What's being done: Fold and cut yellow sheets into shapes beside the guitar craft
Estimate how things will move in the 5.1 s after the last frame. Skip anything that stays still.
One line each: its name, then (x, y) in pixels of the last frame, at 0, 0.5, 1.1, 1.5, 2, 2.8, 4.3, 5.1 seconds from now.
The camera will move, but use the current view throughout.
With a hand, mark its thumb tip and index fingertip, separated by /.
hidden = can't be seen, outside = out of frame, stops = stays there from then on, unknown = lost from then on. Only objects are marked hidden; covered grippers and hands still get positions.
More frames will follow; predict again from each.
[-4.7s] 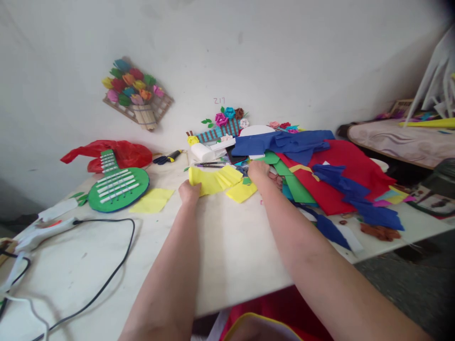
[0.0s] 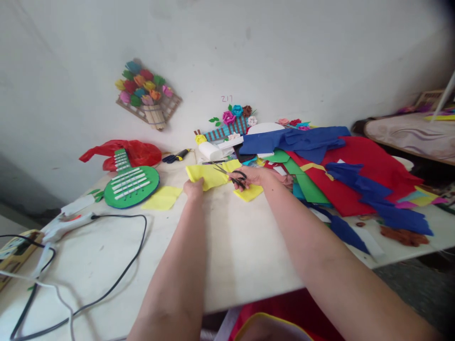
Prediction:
black-handled scissors: (233, 176) (230, 177) (237, 182) (232, 182) (228, 183) (224, 180) stops
left hand: (203, 179)/(199, 177) (204, 177)/(201, 176) (206, 170)/(202, 169) (206, 172)/(202, 171) (206, 173)/(202, 171) (204, 172)/(200, 171) (203, 171)/(199, 172) (207, 170)/(203, 170)
right hand: (227, 174)/(231, 182) (225, 171)/(224, 182) (233, 174)/(235, 189) (226, 174)/(230, 189) (224, 174)/(225, 189) (221, 173)/(221, 187) (218, 179)/(221, 186) (219, 174)/(220, 185)

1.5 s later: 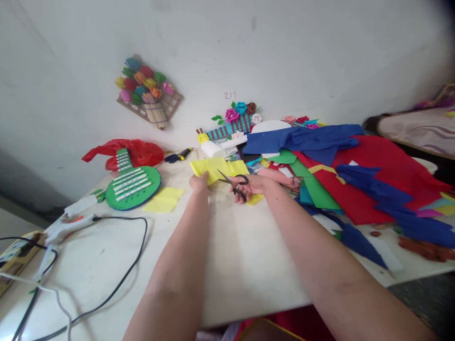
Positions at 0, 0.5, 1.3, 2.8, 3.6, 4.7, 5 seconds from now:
right hand: (229, 176)/(232, 192) (226, 176)/(227, 191) (223, 175)/(223, 189) (220, 181)/(223, 189) (222, 176)/(222, 187) stops

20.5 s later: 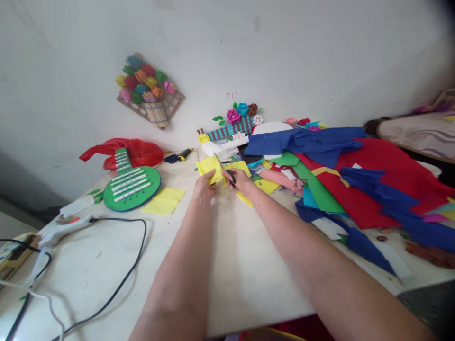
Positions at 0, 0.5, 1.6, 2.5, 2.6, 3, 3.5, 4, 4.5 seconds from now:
folded yellow crepe paper sheet: (211, 169) (212, 169) (212, 169) (212, 169) (212, 169) (213, 170) (213, 170) (205, 170) (201, 176)
left hand: (216, 171)/(212, 171) (216, 171)/(214, 171) (217, 171)/(214, 171) (218, 172)/(215, 171) (218, 172)/(215, 171) (219, 172)/(216, 171) (219, 173)/(216, 172) (212, 171)/(208, 172) (207, 177)/(204, 176)

